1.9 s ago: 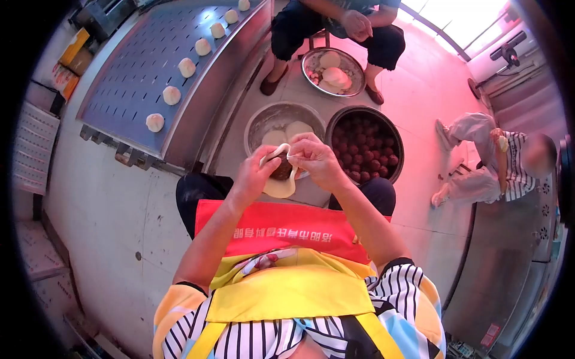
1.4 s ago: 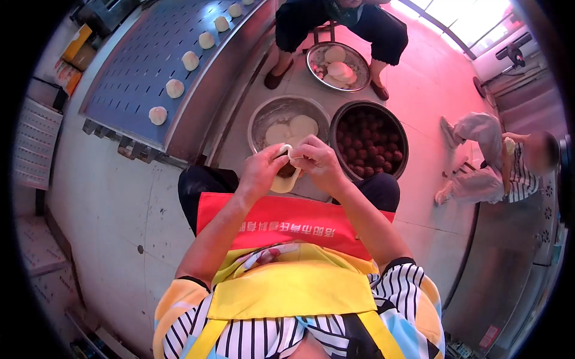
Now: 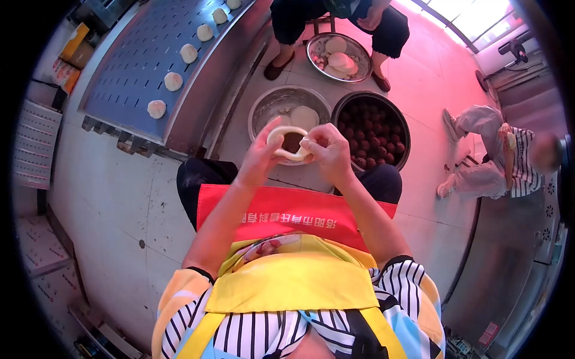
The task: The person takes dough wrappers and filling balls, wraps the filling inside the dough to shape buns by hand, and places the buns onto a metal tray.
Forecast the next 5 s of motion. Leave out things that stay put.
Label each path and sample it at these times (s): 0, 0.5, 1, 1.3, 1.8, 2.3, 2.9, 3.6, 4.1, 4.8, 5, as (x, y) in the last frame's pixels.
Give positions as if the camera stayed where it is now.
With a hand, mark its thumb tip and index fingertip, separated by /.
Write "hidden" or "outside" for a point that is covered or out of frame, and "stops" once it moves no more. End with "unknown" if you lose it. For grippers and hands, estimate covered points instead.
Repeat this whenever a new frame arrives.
round dough wrapper / bun: (290, 146) (289, 160) (289, 165) (291, 153) (286, 158) (281, 156) (278, 159) (273, 161) (276, 149) (285, 156) (289, 155)
dark red filling ball: (291, 143) (288, 157) (288, 160) (286, 158) (284, 153) (282, 148) hidden hidden hidden hidden hidden
left hand: (281, 136)/(286, 124) (286, 149)/(292, 144) (290, 155)/(298, 152) (286, 143)/(288, 135) (288, 146)/(294, 138) (261, 136)/(283, 140) (275, 125)/(293, 146) (271, 120)/(289, 144) (261, 128)/(283, 134) (263, 131)/(289, 134) (272, 125)/(295, 131)
right hand: (302, 146)/(305, 141) (297, 156)/(301, 153) (295, 161)/(296, 156) (297, 148)/(302, 141) (296, 154)/(298, 148) (291, 154)/(292, 148) (288, 157)/(286, 152) (276, 160)/(279, 152) (278, 156)/(288, 121) (273, 149)/(274, 131) (274, 148)/(274, 131)

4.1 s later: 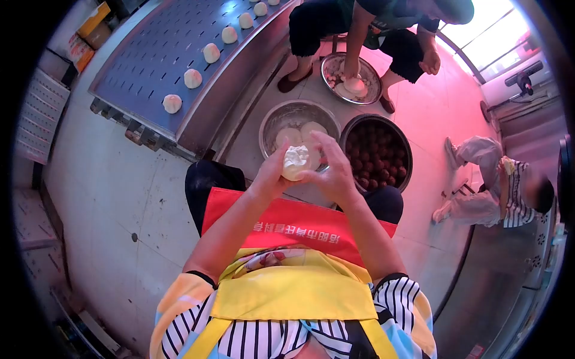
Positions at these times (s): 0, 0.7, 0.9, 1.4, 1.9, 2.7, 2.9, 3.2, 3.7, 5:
round dough wrapper / bun: (296, 162) (305, 170) (309, 170) (307, 171) (308, 170) (308, 168) (308, 165) (311, 165) (308, 170) (302, 158)
left hand: (283, 141)/(302, 149) (288, 144)/(310, 150) (298, 140)/(316, 148) (298, 140)/(316, 151) (303, 141)/(319, 153) (297, 142)/(315, 147) (296, 143)/(313, 144) (299, 145)/(314, 143) (304, 149)/(314, 152) (288, 135)/(304, 139)
right hand: (299, 170)/(312, 138) (294, 162)/(296, 146) (295, 162)/(296, 146) (294, 166)/(296, 154) (299, 161)/(295, 152) (298, 156)/(295, 141) (297, 154)/(295, 142) (301, 154)/(299, 140) (301, 165)/(292, 149) (302, 157)/(312, 145)

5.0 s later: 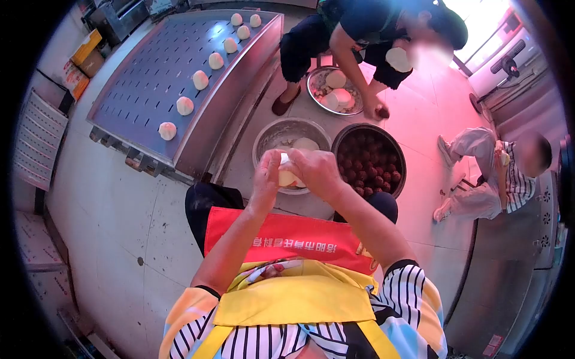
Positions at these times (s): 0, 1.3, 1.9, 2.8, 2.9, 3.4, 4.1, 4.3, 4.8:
round dough wrapper / bun: (287, 171) (275, 157) (285, 154) (293, 164) (289, 160) (286, 165) (278, 166) stops
left hand: (271, 151)/(287, 154) (267, 158)/(273, 140) (259, 142)/(290, 147) (268, 140)/(298, 158) (261, 142)/(295, 156) (259, 141)/(293, 153) (257, 143)/(288, 149) (259, 143)/(288, 150) (254, 147)/(282, 149)
right hand: (287, 171)/(294, 158) (298, 130)/(292, 130) (269, 172)/(284, 139) (276, 179)/(286, 150) (270, 177)/(284, 148) (266, 178)/(281, 147) (263, 181)/(273, 147) (266, 180)/(278, 145) (261, 177)/(271, 149)

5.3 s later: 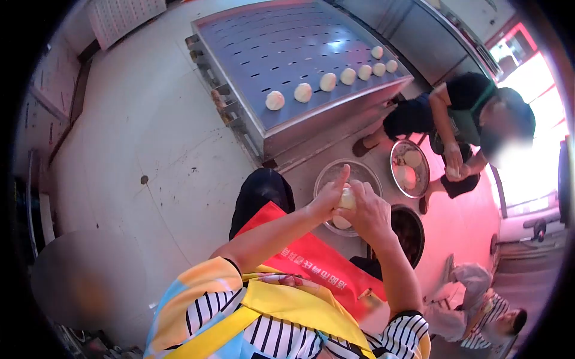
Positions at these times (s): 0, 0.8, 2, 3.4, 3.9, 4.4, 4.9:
round dough wrapper / bun: (346, 197) (259, 82) stops
left hand: (341, 171)/(357, 193) (315, 150)/(319, 153) (312, 154)/(315, 157) (317, 157)/(319, 158) (360, 214)/(362, 209) (262, 237)/(261, 234) (387, 195)/(392, 180)
right hand: (340, 214)/(351, 185) (257, 84)/(253, 73) (258, 89)/(251, 78) (298, 80)/(306, 66) (320, 298)/(334, 283) (311, 298)/(313, 297) (346, 231)/(348, 227)

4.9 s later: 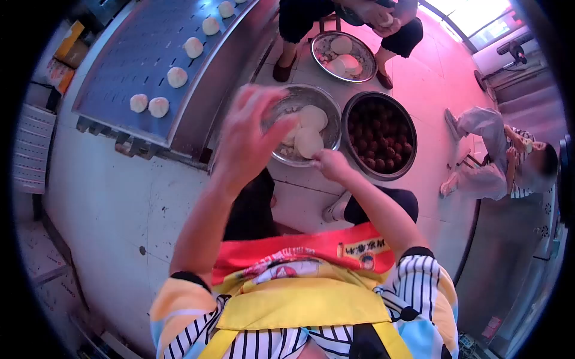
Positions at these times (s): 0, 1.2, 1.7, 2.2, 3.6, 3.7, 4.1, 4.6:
round dough wrapper / bun: (308, 142) (313, 86) (308, 84) (313, 88) (304, 167) (308, 168) (322, 166) (324, 168)
dark red filling ball: hidden hidden hidden hidden (307, 159) (311, 160) (324, 158) (326, 162)
left hand: (293, 117)/(284, 94) (282, 70)/(312, 77) (288, 69)/(302, 72) (294, 71)/(308, 76) (305, 155)/(310, 139) (311, 155)/(315, 141) (327, 151)/(321, 134) (329, 155)/(324, 140)
right hand: (313, 166)/(313, 160) (321, 90)/(319, 86) (380, 137)/(389, 134) (381, 139)/(381, 135) (321, 129)/(321, 134) (324, 135)/(325, 138) (334, 140)/(337, 136) (335, 147)/(336, 144)

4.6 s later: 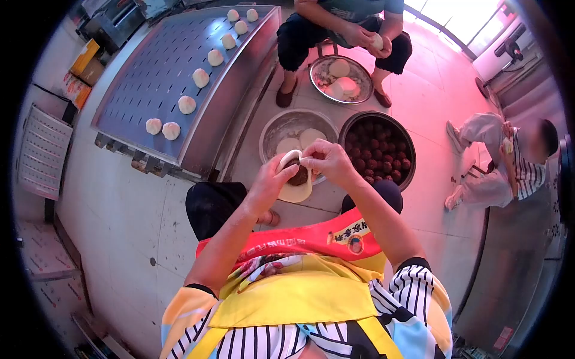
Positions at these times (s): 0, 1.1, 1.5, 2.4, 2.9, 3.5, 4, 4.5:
left hand: (297, 166)/(296, 155) (291, 171)/(296, 160) (290, 167)/(292, 157) (291, 168)/(296, 160) (289, 170)/(290, 161) (290, 173)/(291, 162) (269, 158)/(287, 155) (272, 157)/(295, 166)
right hand: (304, 160)/(305, 158) (302, 169)/(305, 167) (301, 169)/(304, 168) (302, 175)/(306, 170) (299, 173)/(301, 169) (297, 171)/(301, 168) (295, 165)/(296, 163) (291, 180)/(292, 175)

